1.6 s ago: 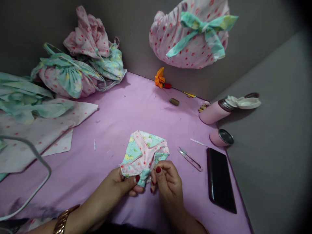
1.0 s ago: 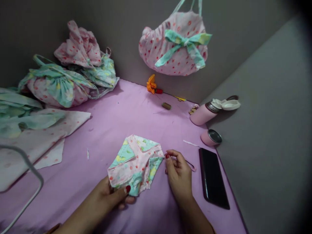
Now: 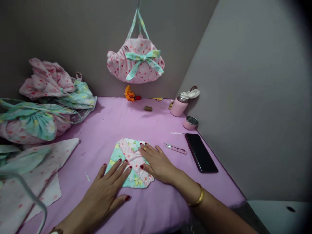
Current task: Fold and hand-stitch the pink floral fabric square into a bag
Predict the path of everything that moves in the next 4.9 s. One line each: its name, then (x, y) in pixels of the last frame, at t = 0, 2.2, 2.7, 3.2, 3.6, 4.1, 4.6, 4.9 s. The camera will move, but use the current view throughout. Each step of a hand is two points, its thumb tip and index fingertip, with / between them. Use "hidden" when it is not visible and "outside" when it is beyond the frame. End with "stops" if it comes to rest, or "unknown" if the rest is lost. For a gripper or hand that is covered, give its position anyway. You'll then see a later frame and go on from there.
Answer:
left hand: (127, 194)/(133, 169) (119, 190)/(123, 178) (125, 197)/(132, 183) (132, 183)/(137, 178) (131, 177)/(135, 181) (130, 177)/(133, 183) (131, 179)/(134, 184) (115, 174)/(118, 166)

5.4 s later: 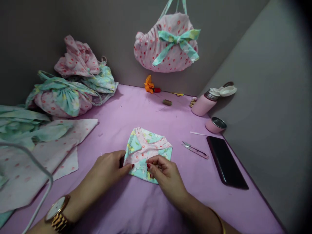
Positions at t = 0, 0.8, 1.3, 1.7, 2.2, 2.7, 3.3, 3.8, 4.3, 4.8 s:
left hand: (132, 162)/(128, 166) (139, 162)/(139, 149) (140, 162)/(140, 149) (139, 165)/(140, 155) (138, 162)/(141, 150) (141, 164)/(141, 157) (141, 158)/(144, 148) (140, 163)/(142, 148) (141, 165)/(143, 150) (142, 164)/(144, 150)
right hand: (148, 165)/(147, 166) (149, 172)/(141, 174) (149, 172)/(142, 175) (147, 172)/(144, 178) (147, 170)/(142, 174) (148, 170)/(143, 174) (146, 168)/(140, 171) (142, 170)/(140, 170) (143, 170)/(139, 174) (147, 168)/(140, 173)

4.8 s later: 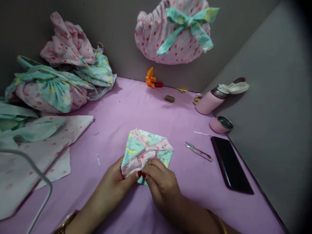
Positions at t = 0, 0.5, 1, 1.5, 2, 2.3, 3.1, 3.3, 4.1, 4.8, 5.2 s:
left hand: (142, 170)/(145, 154) (141, 169)/(144, 158) (141, 169)/(144, 154) (139, 171)/(142, 152) (137, 169)/(140, 151) (137, 166)/(139, 151) (137, 166)/(140, 152) (137, 172)/(138, 157) (136, 171)/(140, 157) (137, 170)/(139, 153) (139, 173)/(140, 157)
right hand: (148, 174)/(140, 180) (152, 166)/(148, 169) (153, 167)/(152, 167) (155, 164)/(154, 165) (147, 176)/(140, 177) (147, 178)/(137, 178) (147, 176)/(137, 179) (147, 177)/(138, 180) (145, 176)/(139, 178) (143, 177)/(138, 172) (139, 177)/(136, 178)

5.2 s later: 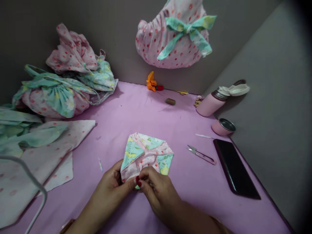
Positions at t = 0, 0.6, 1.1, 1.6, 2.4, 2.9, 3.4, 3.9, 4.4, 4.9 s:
left hand: (140, 178)/(141, 162) (142, 177)/(143, 162) (139, 177)/(142, 159) (139, 174)/(141, 161) (135, 171)/(135, 165) (135, 171)/(135, 165) (135, 173)/(133, 170) (136, 174)/(134, 171) (136, 174)/(136, 166) (137, 174)/(135, 169)
right hand: (141, 183)/(138, 183) (147, 178)/(140, 186) (147, 180)/(140, 187) (150, 172)/(148, 172) (147, 182)/(136, 182) (145, 181)/(137, 181) (145, 182)/(136, 182) (146, 181)/(138, 182) (145, 179)/(136, 182) (146, 179)/(140, 176)

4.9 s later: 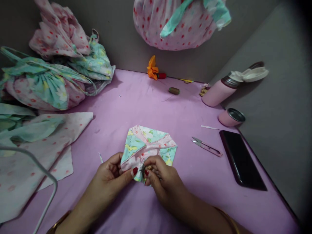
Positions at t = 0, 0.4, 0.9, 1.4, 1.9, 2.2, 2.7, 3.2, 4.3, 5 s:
left hand: (140, 169)/(137, 163) (139, 167)/(136, 162) (141, 168)/(137, 167) (139, 175)/(137, 176) (136, 174)/(138, 175) (139, 172)/(139, 172) (139, 172)/(138, 174) (139, 172)/(139, 172) (136, 167)/(135, 166) (134, 174)/(134, 174)
right hand: (149, 173)/(143, 170) (148, 172)/(142, 163) (146, 174)/(139, 165) (144, 175)/(136, 179) (142, 180)/(137, 181) (142, 186)/(137, 187) (151, 168)/(147, 170) (154, 164)/(152, 162) (149, 174)/(136, 175) (147, 176)/(138, 176)

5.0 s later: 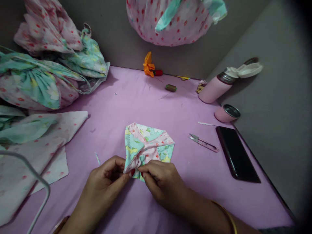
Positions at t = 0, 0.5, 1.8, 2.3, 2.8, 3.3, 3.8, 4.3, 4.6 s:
left hand: (132, 172)/(132, 172) (135, 168)/(135, 169) (137, 173)/(136, 175) (136, 174)/(138, 174) unknown

